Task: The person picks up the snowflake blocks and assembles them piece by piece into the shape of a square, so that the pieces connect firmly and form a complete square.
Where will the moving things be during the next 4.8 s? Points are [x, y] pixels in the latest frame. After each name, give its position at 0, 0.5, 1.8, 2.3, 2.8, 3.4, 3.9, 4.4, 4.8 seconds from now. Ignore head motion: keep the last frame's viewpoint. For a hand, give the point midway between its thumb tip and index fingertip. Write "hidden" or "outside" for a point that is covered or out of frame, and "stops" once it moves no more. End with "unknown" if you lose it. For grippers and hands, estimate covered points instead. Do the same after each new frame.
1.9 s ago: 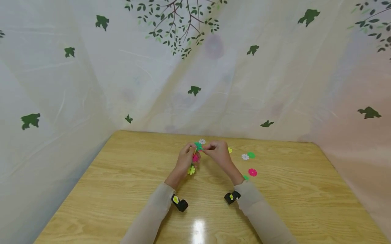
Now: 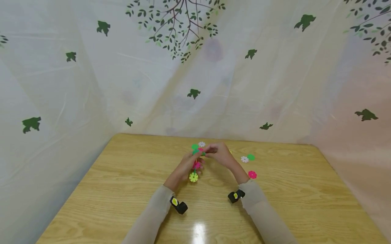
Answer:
yellow snowflake block: hidden hidden [209, 149] [205, 147] [203, 148] [202, 146] [202, 147] [202, 153] [201, 153]
right hand: [204, 153] [218, 149] [210, 148] [206, 145] [205, 145] [205, 145] [204, 145] stops

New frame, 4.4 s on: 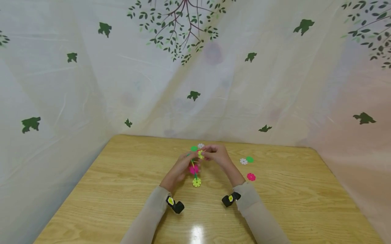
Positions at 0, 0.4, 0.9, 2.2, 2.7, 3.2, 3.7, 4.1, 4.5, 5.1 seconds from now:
right hand: [202, 152] [203, 150] [210, 148] [208, 154] [206, 151] [206, 153] [206, 155] [205, 156] [205, 154] [203, 152]

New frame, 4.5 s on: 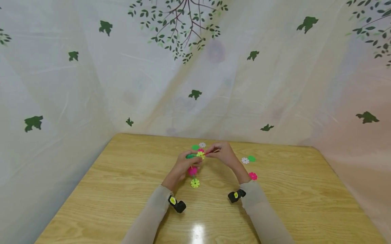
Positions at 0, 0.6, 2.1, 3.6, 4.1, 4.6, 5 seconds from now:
white snowflake block: [245, 161] [245, 161] [244, 161] [206, 151] stops
right hand: [206, 154] [205, 151] [244, 161] [207, 148] stops

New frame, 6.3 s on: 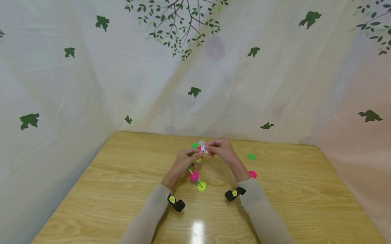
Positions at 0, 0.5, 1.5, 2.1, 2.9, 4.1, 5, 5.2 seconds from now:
multicolored snowflake block assembly: [192, 172] [190, 172] [184, 167] [186, 167] [189, 168] [190, 171] stops
yellow snowflake block: [198, 160] [197, 160] [186, 155] [187, 155] [189, 156] [187, 160] stops
white snowflake block: [204, 148] [203, 148] [191, 144] [191, 143] [192, 145] [189, 148] stops
left hand: [203, 152] [202, 151] [191, 146] [191, 146] [192, 147] [190, 149] stops
right hand: [206, 146] [204, 146] [204, 142] [200, 148] [200, 153] [203, 154] [199, 152] [198, 152]

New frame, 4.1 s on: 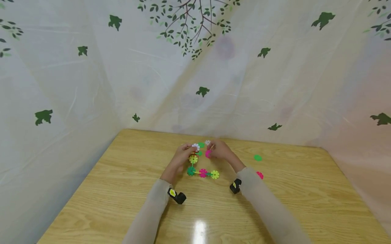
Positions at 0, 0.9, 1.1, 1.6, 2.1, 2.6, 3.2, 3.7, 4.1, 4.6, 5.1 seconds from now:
multicolored snowflake block assembly: [196, 170] [196, 171] [196, 171] [197, 171] [197, 171] [195, 171] [196, 172] [197, 171] [204, 174] stops
green snowflake block: [192, 165] [193, 166] [193, 167] [193, 166] [194, 166] [192, 166] [193, 166] [195, 166] [200, 171] stops
yellow snowflake block: [194, 159] [193, 160] [194, 160] [194, 160] [195, 160] [194, 160] [195, 160] [196, 160] [200, 165] stops
red snowflake block: [195, 153] [195, 155] [195, 155] [197, 154] [197, 154] [197, 154] [197, 154] [198, 154] [200, 158] stops
white snowflake block: [195, 147] [196, 149] [196, 149] [198, 148] [199, 148] [200, 148] [200, 149] [200, 148] [200, 151] stops

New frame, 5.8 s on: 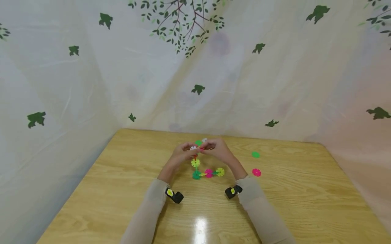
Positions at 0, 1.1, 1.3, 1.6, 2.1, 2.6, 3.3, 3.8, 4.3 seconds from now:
light green snowflake block: hidden [198, 157] [199, 158] [202, 154] [201, 146] stops

